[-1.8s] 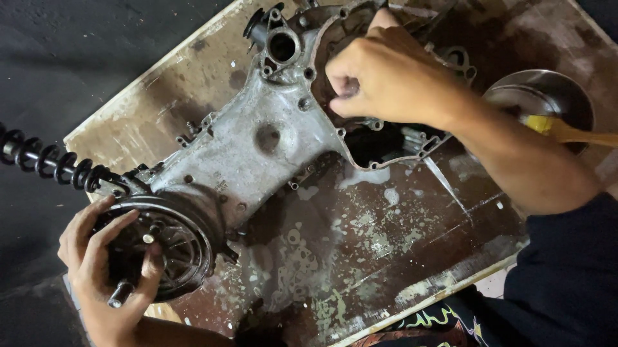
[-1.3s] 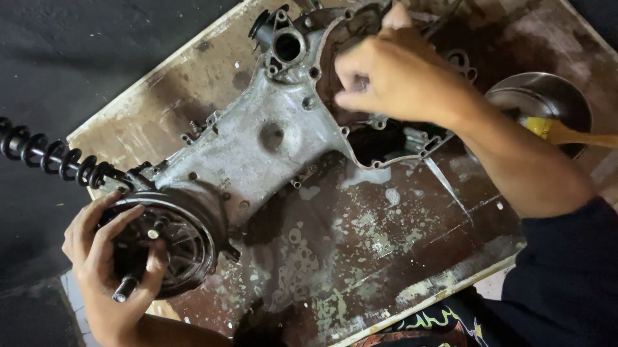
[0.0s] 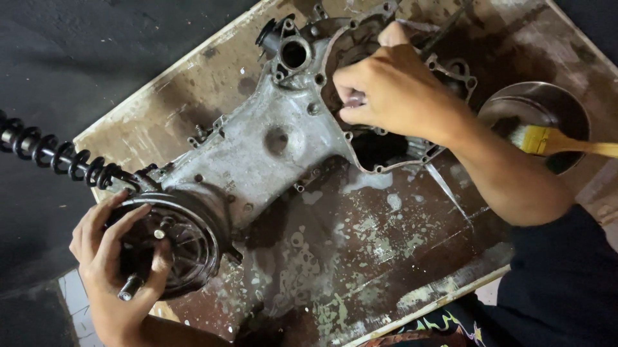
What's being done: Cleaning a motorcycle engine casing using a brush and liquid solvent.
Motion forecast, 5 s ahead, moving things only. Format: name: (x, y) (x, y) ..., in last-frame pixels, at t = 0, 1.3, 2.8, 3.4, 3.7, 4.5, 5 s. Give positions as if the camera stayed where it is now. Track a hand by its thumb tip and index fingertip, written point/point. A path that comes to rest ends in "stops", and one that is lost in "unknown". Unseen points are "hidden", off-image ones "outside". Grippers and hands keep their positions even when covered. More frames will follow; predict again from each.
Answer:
grey metal engine casing with brake hub and shock absorber: (277, 147) (268, 158) (266, 154) (266, 156) (263, 155) (273, 153) (270, 152)
folded strip of brown sandpaper: (354, 100) (354, 105) (349, 74) (364, 60) (357, 44) (337, 83) (338, 89)
right hand: (342, 119)/(366, 117) (352, 110)/(369, 113) (359, 82)/(357, 71) (362, 71)/(361, 61) (355, 77)/(353, 68) (350, 76)/(347, 82) (354, 87)/(344, 85)

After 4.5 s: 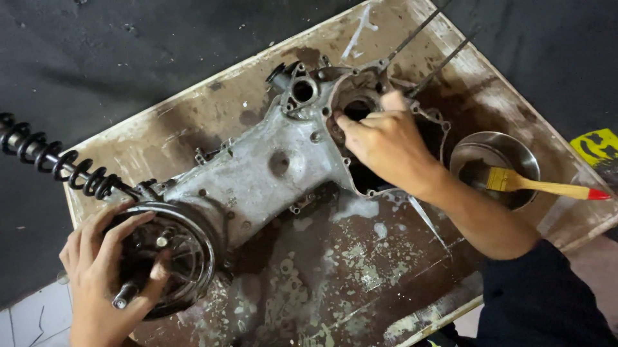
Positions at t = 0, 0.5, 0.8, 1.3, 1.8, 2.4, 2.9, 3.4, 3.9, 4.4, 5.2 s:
folded strip of brown sandpaper: (338, 116) (337, 122) (349, 133) (345, 138) (354, 128) (354, 86) (354, 103) (357, 107) (345, 105) (362, 87) (373, 74)
left hand: (164, 264)/(145, 216) (165, 261)/(144, 216) (166, 260)/(146, 216) (167, 262)/(148, 216) (166, 263)/(155, 220) stops
right hand: (350, 111)/(346, 116) (351, 121)/(342, 119) (361, 129)/(345, 128) (367, 138)/(352, 145) (373, 133)/(355, 139) (371, 115)/(352, 119) (360, 111)/(350, 113) (360, 114)/(357, 109) (348, 110)/(348, 111) (364, 96)/(359, 88) (371, 88)/(370, 95)

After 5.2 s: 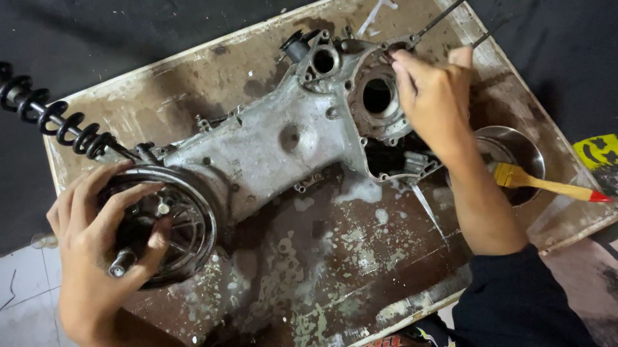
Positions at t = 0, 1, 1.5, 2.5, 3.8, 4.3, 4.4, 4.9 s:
folded strip of brown sandpaper: (392, 57) (396, 50) (399, 45) (411, 35) (359, 46) (370, 93) (402, 77) (380, 68)
right hand: (388, 71)/(386, 79) (413, 49)/(411, 47) (399, 49)/(417, 40) (410, 63)/(408, 40) (380, 88)/(348, 73) (387, 123)/(363, 115) (400, 100)/(394, 83) (373, 91)/(364, 75)

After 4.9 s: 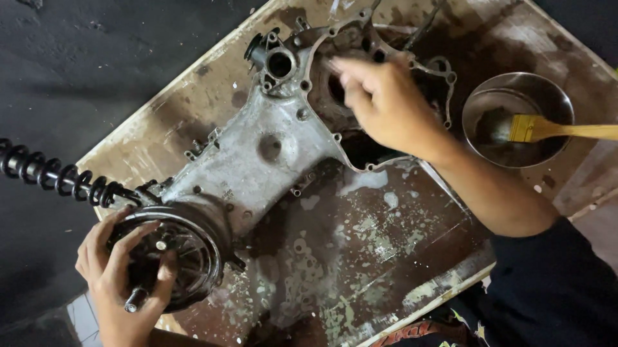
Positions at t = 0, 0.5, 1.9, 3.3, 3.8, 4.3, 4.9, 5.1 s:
grey metal engine casing with brake hub and shock absorber: (270, 153) (267, 158) (261, 165) (271, 151) (272, 150) (271, 155) stops
folded strip of brown sandpaper: (333, 67) (314, 99) (370, 51) (501, 114) (490, 93) (478, 71) (383, 63) (382, 68)
right hand: (332, 92)/(320, 77) (328, 105)/(315, 95) (402, 69)/(378, 57) (496, 119)/(502, 112) (480, 140)/(484, 128) (488, 84)/(482, 75) (388, 65)/(393, 56) (401, 82)/(392, 66)

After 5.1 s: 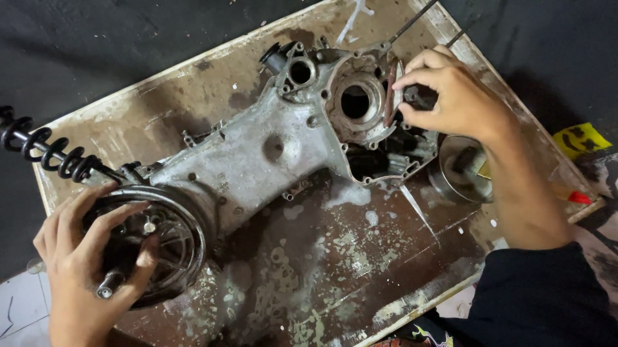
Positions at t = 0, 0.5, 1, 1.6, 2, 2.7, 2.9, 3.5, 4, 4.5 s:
folded strip of brown sandpaper: (390, 93) (386, 73) (392, 68) (382, 100) (392, 104) (389, 82) (412, 94) (384, 75) (375, 143) (367, 144)
right hand: (404, 108)/(399, 92) (403, 77)/(401, 74) (408, 79)/(408, 78) (394, 99)/(393, 95) (404, 100)/(397, 103) (414, 69)/(409, 70) (424, 91)/(411, 90) (401, 92)/(393, 96) (395, 137)/(393, 143) (382, 133)/(378, 137)

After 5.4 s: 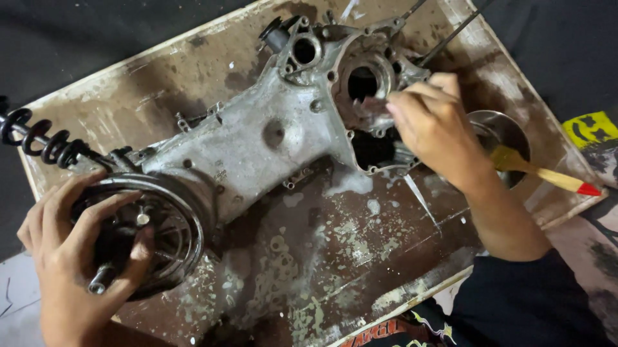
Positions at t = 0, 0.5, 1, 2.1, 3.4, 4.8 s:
folded strip of brown sandpaper: (373, 105) (359, 128) (378, 121) (396, 92) (354, 103) (441, 111)
left hand: (143, 245)/(126, 206) (141, 238)/(127, 207) (148, 238)/(118, 205) (149, 239)/(118, 214) (143, 246)/(108, 212) (150, 239)/(119, 205)
right hand: (383, 112)/(386, 114) (380, 109)/(378, 118) (391, 113)/(391, 116) (397, 97)/(399, 105) (360, 109)/(359, 112) (443, 114)/(436, 106)

